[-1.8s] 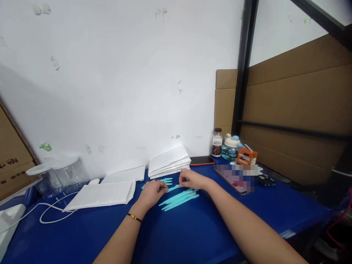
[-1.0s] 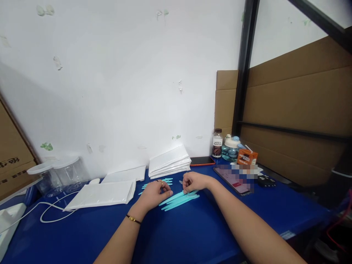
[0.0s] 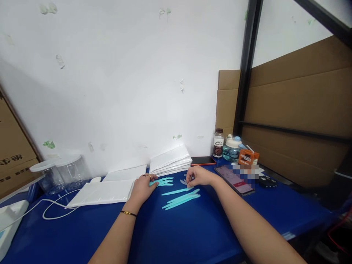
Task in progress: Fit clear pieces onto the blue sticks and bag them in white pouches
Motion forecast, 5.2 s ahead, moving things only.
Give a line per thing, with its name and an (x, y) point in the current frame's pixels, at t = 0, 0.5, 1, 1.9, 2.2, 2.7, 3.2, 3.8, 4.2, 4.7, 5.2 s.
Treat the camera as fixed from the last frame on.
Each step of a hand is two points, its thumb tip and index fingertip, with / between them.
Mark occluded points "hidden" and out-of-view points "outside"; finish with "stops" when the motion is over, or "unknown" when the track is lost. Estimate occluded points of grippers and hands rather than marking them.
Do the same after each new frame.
blue stick: (183, 202) (183, 202) (183, 202) (183, 202) (183, 202) (183, 202) (183, 202) (175, 193) (160, 173) (164, 176) (166, 177)
blue stick: (177, 191) (173, 187) (157, 183) hidden hidden hidden hidden hidden hidden hidden hidden
blue stick: hidden hidden hidden (183, 197) (181, 196) (173, 188) (158, 184) hidden hidden hidden hidden
clear plastic cap: hidden hidden hidden hidden hidden hidden hidden (183, 190) (191, 163) (181, 168) (180, 170)
left hand: (158, 183)/(158, 180) (166, 186)/(167, 189) (152, 184)/(153, 182) (153, 184)/(153, 185) (167, 187)/(167, 184) (166, 188)/(168, 190) (151, 186)/(152, 185) (172, 192)/(171, 197) (160, 176)/(160, 180) (164, 177)/(166, 184) (163, 178)/(166, 185)
right hand: (189, 186)/(188, 183) (182, 189)/(182, 187) (189, 180)/(189, 178) (192, 181)/(190, 177) (196, 194)/(192, 191) (183, 188)/(182, 188) (190, 177)/(190, 178) (183, 195)/(184, 192) (190, 166)/(190, 165) (181, 169)/(180, 168) (180, 170)/(180, 169)

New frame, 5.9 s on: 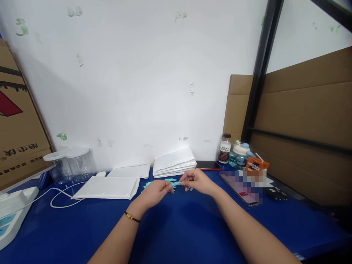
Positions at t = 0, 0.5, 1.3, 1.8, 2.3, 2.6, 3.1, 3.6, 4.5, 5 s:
blue stick: (173, 184) (172, 211) stops
blue stick: hidden (165, 191) (168, 192) (173, 196) (170, 202) stops
blue stick: hidden hidden hidden hidden hidden (164, 184) (166, 187) (171, 192) (168, 196) (168, 196)
clear plastic cap: (181, 183) (187, 209) stops
left hand: (173, 187)/(173, 195) (164, 194)/(165, 189) (163, 193)/(163, 194) (171, 198)/(169, 199) (159, 187)/(162, 183) (160, 185)/(162, 183) (164, 185)/(164, 186) (169, 192)/(169, 193) (162, 186)/(164, 184) (165, 189)/(164, 190)
right hand: (181, 184)/(181, 184) (198, 189)/(194, 188) (187, 189)/(184, 191) (183, 196)/(181, 197) (193, 184)/(186, 183) (189, 188)/(183, 190) (187, 190)/(186, 189) (183, 192)/(182, 190) (194, 178)/(191, 180) (186, 188)/(185, 187)

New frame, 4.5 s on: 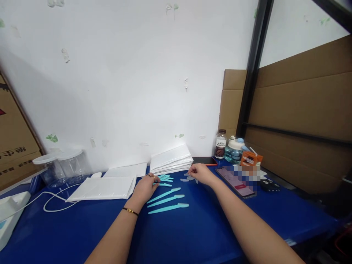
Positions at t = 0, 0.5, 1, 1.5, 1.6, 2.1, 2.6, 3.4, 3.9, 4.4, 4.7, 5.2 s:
blue stick: (162, 185) (165, 186) (167, 185) (169, 190) (169, 189) (165, 191) hidden hidden hidden hidden hidden hidden
left hand: (159, 184)/(160, 183) (161, 187)/(161, 188) (163, 187)/(165, 187) (167, 189)/(169, 191) (167, 188)/(168, 190) (157, 184)/(157, 185) (161, 185)/(162, 187) (165, 187)/(166, 190) (152, 184)/(151, 181) (152, 178)/(152, 181) (158, 178)/(158, 182) (164, 186)/(163, 189)
right hand: (190, 175)/(188, 176) (183, 185)/(181, 184) (181, 184)/(179, 184) (176, 188)/(173, 189) (178, 186)/(176, 187) (192, 181)/(190, 180) (187, 188)/(185, 184) (181, 188)/(178, 187) (195, 174)/(194, 175) (187, 177)/(188, 177) (181, 175)/(181, 176) (181, 185)/(179, 185)

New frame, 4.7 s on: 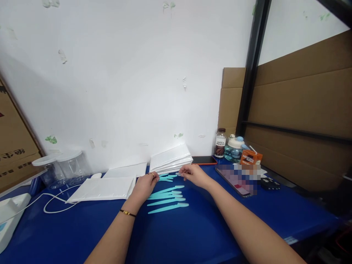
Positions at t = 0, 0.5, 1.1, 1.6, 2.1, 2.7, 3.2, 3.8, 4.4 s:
left hand: (157, 178)/(158, 182) (164, 186)/(163, 189) (159, 185)/(158, 185) (163, 182)/(161, 184) (165, 183)/(163, 185) (161, 181)/(161, 177) (162, 181)/(162, 177) (161, 183)/(159, 184) (163, 179)/(162, 180)
right hand: (181, 175)/(180, 176) (180, 185)/(179, 185) (191, 178)/(190, 179) (180, 179)/(180, 181) (179, 182)/(178, 183) (190, 174)/(189, 174) (187, 177)/(186, 177) (183, 176)/(184, 177) (180, 175)/(179, 177)

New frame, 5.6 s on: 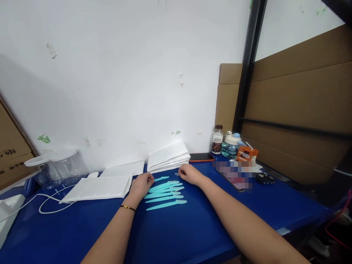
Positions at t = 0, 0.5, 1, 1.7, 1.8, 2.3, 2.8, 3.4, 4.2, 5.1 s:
bunch of blue sticks: hidden (166, 193) (168, 193) (172, 179) (172, 172) (180, 175) (186, 171) (193, 167) (191, 170) (192, 139)
white padded pouch: (98, 188) (98, 188) (98, 188) (98, 188) (98, 188) (98, 188) (98, 188) (97, 190) (115, 184) (152, 178)
left hand: (153, 181)/(152, 182) (157, 181)/(157, 182) (165, 203)/(164, 176) (166, 189)/(166, 182) (170, 183)/(170, 176) (189, 181)/(187, 178) (176, 209)/(176, 186) (105, 206)/(122, 175) (129, 196)/(134, 174) (168, 172)/(169, 149)
right hand: (181, 174)/(181, 175) (177, 177)/(175, 179) (179, 170)/(178, 172) (178, 163)/(174, 164) (179, 161)/(176, 156) (175, 169)/(172, 167) unknown

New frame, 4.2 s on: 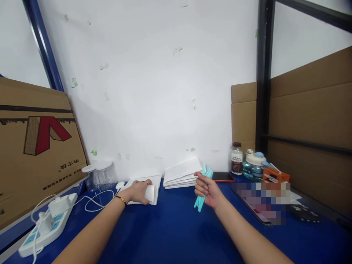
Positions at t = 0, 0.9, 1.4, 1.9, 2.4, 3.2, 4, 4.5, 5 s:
bunch of blue sticks: (203, 188) (201, 159) (173, 162) hidden hidden hidden hidden hidden hidden
white padded pouch: (137, 193) (163, 192) (154, 212) (147, 211) (139, 227) (173, 160) (169, 163) (169, 163) (155, 160)
white padded pouch: (150, 180) (150, 180) (150, 180) (150, 180) (150, 180) (150, 180) (144, 183) (137, 183) (149, 203)
stack of white pouches: (183, 174) (183, 174) (183, 174) (183, 174) (183, 174) (183, 174) (174, 168) (167, 171) (150, 171)
left hand: (148, 206)/(153, 187) (179, 188)/(181, 167) (177, 182)/(170, 162) (172, 187)/(161, 166) (174, 190)/(180, 193) (166, 161)/(160, 159) (148, 188)/(150, 180) (132, 165)/(144, 166) (149, 176)/(162, 182)
right hand: (199, 174)/(196, 176) (199, 147)/(195, 150) (161, 170)/(163, 165) (169, 175)/(167, 163) (183, 193)/(176, 190) (199, 154)/(200, 158) (203, 169)/(204, 166) (194, 183)/(189, 177) (175, 179)/(173, 173)

